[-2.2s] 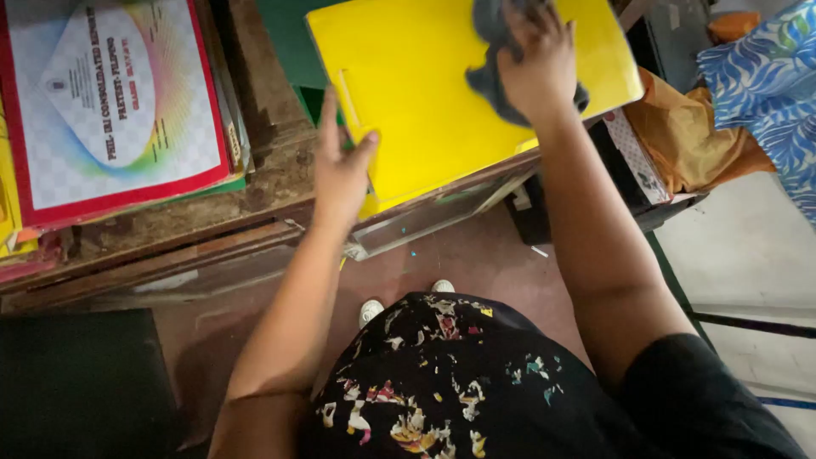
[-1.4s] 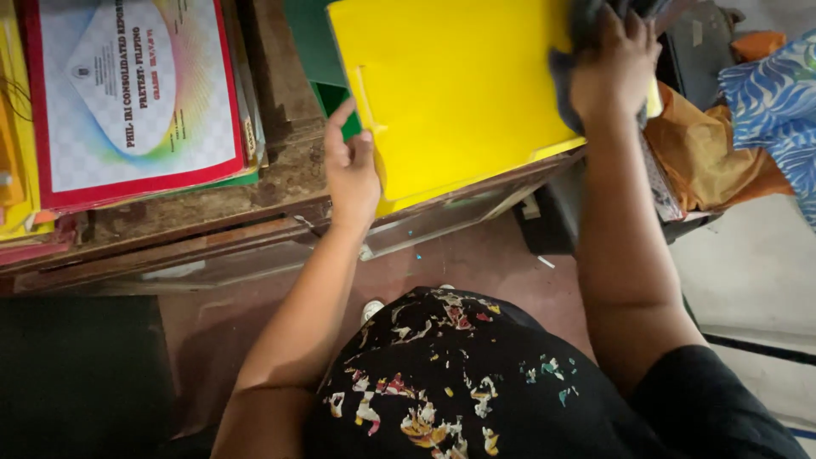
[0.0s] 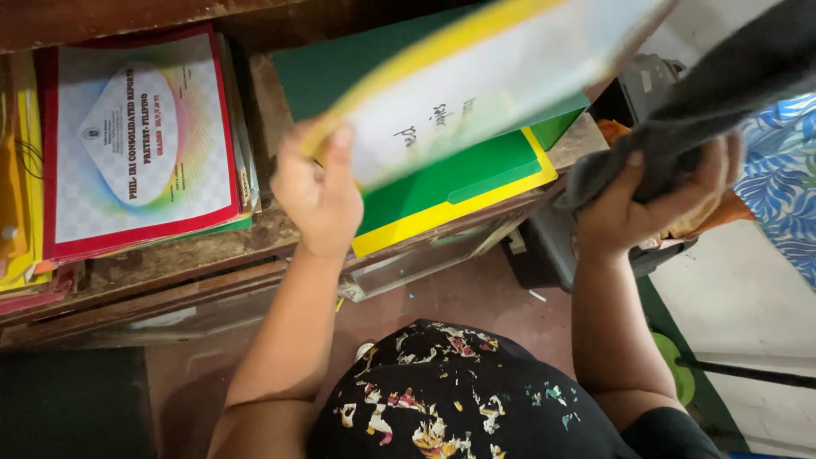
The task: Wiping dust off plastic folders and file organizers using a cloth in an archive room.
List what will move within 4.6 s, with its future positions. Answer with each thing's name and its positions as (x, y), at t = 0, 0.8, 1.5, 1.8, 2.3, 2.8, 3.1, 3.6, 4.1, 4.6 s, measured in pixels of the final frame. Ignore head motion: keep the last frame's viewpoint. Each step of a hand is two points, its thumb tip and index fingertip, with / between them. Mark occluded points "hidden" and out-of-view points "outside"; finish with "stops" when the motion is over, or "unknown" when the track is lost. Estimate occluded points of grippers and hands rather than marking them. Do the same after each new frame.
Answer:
gray cloth: (682, 115) (397, 125) (360, 82) (532, 42) (389, 117) (557, 80) (576, 93) (568, 147) (539, 135) (550, 143)
yellow folder with white handwritten cover: (478, 83) (449, 105) (446, 106) (437, 112) (447, 103) (439, 95) (443, 95) (448, 91) (411, 83) (404, 89)
left hand: (339, 137)/(328, 121) (350, 118)/(301, 75) (342, 126)/(297, 88) (339, 124)/(305, 97) (340, 124)/(326, 111) (350, 85)/(306, 36) (425, 145)/(400, 55) (415, 147)/(447, 114) (496, 175)/(475, 118) (396, 209)/(416, 152)
right hand: (639, 155)/(714, 136) (410, 165)/(377, 145) (366, 118)/(337, 85) (521, 62)/(516, 17) (384, 161)/(362, 131) (542, 100)/(583, 70) (570, 116)/(597, 100) (553, 164)/(587, 141) (540, 146)/(562, 118) (552, 146)/(567, 127)

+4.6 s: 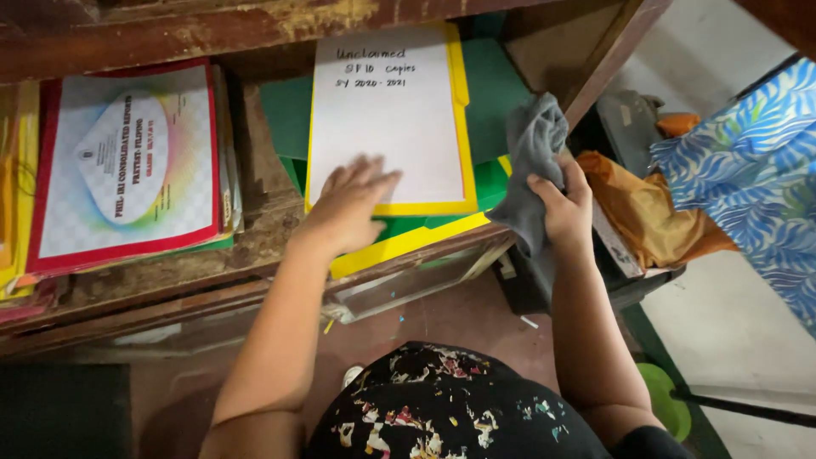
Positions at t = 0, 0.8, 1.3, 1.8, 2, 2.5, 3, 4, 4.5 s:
gray cloth: (532, 172) (523, 174) (521, 173) (376, 166) (439, 104) (405, 159) (385, 159) (395, 156) (319, 154)
yellow folder with white handwritten cover: (389, 117) (392, 117) (379, 108) (350, 104) (351, 117) (392, 136) (383, 135) (376, 139) (389, 133)
left hand: (378, 231)/(400, 178) (450, 225)/(443, 172) (391, 179)/(394, 161) (327, 137)/(323, 136) (326, 147)/(323, 146) (300, 150)/(309, 155) (283, 147)/(295, 160) (293, 142)/(302, 150) (291, 150)/(308, 152)
right hand: (534, 175)/(549, 157) (520, 197)/(535, 169) (529, 186)/(537, 169) (402, 212)/(373, 188) (444, 131)/(433, 119) (433, 203)/(422, 201) (392, 203)/(377, 171) (407, 198)/(393, 168) (345, 197)/(303, 170)

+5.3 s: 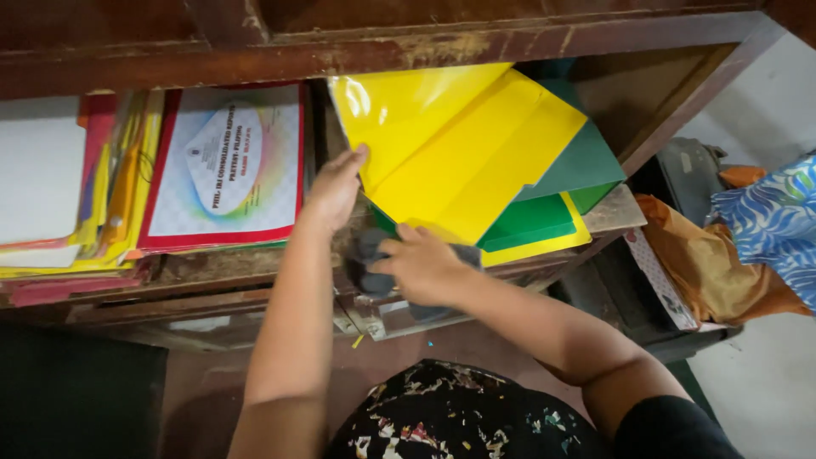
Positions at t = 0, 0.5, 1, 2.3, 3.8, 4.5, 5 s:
gray cloth: (389, 265) (569, 183) (594, 165) (536, 188) (490, 220) (367, 242) (84, 258)
yellow folder with white handwritten cover: (453, 147) (451, 154) (437, 171) (472, 169) (429, 205) (303, 222) outside
left hand: (369, 142)/(369, 142) (425, 203)/(432, 194) (366, 157)/(367, 165) (400, 215)/(400, 181) (381, 251)/(344, 218) (266, 273)/(225, 238) outside
right hand: (398, 278)/(376, 272) (600, 189)/(609, 160) (591, 180)/(598, 141) (535, 179)/(548, 188) (487, 242)/(507, 199) (364, 276)/(383, 227) (86, 296)/(105, 235)

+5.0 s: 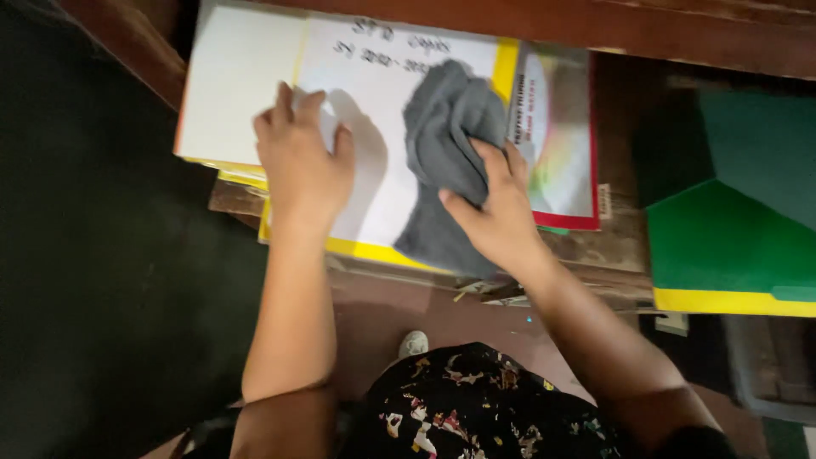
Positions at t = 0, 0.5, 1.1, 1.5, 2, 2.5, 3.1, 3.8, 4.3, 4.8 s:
gray cloth: (453, 159) (363, 107) (357, 109) (338, 98) (334, 109) (341, 102) (388, 174) outside outside outside
yellow folder with white handwritten cover: (389, 140) (303, 102) (298, 105) (286, 87) (274, 86) (276, 77) (281, 79) (472, 105) stops
bright green plastic folder: (727, 242) (727, 242) (727, 242) (727, 242) (727, 242) (727, 242) (727, 242) (727, 242) (727, 242) (660, 229)
left hand: (339, 130)/(322, 94) (261, 96)/(249, 72) (257, 119)/(248, 98) (278, 106)/(249, 73) (316, 165)/(293, 121) (320, 172)/(293, 130) (296, 157)/(269, 123) (695, 297)/(713, 258) (694, 283)/(687, 217) (672, 262)/(691, 229)
right hand: (447, 196)/(472, 143) (353, 125)/(380, 73) (312, 165)/(314, 112) (329, 158)/(296, 115) (326, 194)/(293, 129) (351, 197)/(304, 120) (425, 230)/(377, 212) outside outside outside

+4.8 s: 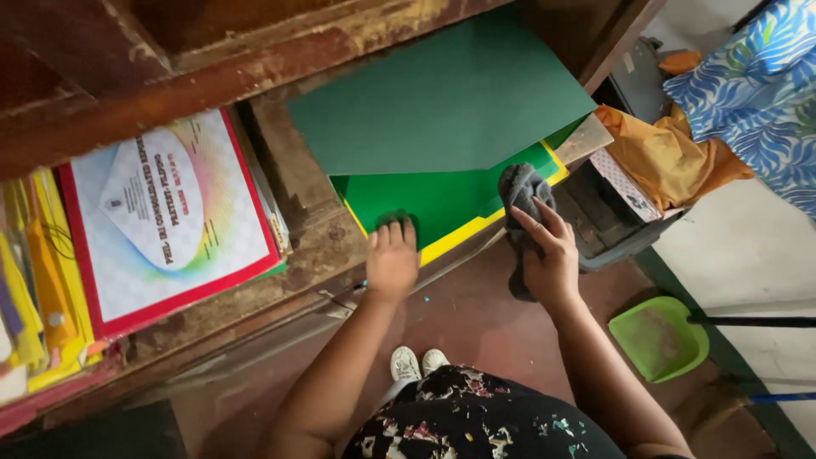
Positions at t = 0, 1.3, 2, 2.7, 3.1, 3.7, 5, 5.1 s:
gray cloth: (525, 217) (733, 238) (524, 202) (595, 103) (523, 86) (486, 76) (403, 176) (449, 129)
bright green plastic folder: (433, 201) (674, 275) (492, 179) (464, 162) (466, 173) (467, 165) (498, 146) (494, 149)
left hand: (416, 250)/(407, 219) (447, 276)/(461, 258) (431, 233)/(430, 231) (422, 232)/(427, 235) (416, 232)/(418, 233) (417, 229)/(417, 226) (399, 217)/(415, 220) (396, 224)/(426, 223)
right hand: (527, 241)/(516, 210) (785, 332)/(760, 278) (549, 269)/(511, 249) (543, 128)/(548, 107) (515, 135)/(495, 120) (476, 101)/(452, 84) (405, 220)/(385, 205) (418, 173)/(408, 151)

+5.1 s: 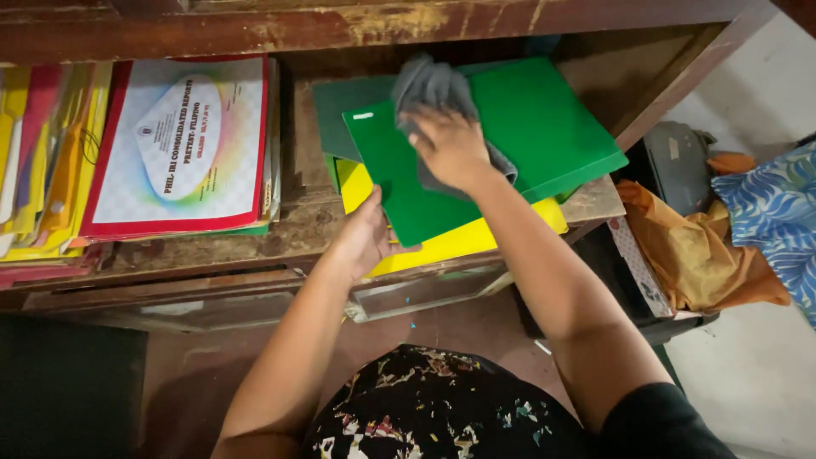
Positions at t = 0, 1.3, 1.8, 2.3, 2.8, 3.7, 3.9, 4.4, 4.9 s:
gray cloth: (440, 112) (490, 134) (572, 142) (636, 178) (504, 272) (423, 157) (498, 98) (400, 140) (508, 101)
bright green plastic folder: (482, 147) (478, 154) (458, 140) (544, 161) (531, 135) (458, 165) (446, 170) (453, 168) (443, 163)
left hand: (376, 188)/(406, 198) (402, 215)/(404, 207) (385, 199)/(381, 196) (425, 202)/(412, 154) (401, 187)/(375, 170) (374, 179)/(365, 167) (372, 189)/(363, 177) (367, 189)/(358, 177) (369, 163)/(360, 148)
right hand: (404, 144)/(401, 125) (451, 166)/(460, 126) (548, 207)/(546, 153) (655, 206)/(674, 194) (516, 226)/(514, 229) (418, 215)/(406, 176) (478, 141)/(478, 116) (391, 198)/(374, 169) (474, 142)/(479, 128)

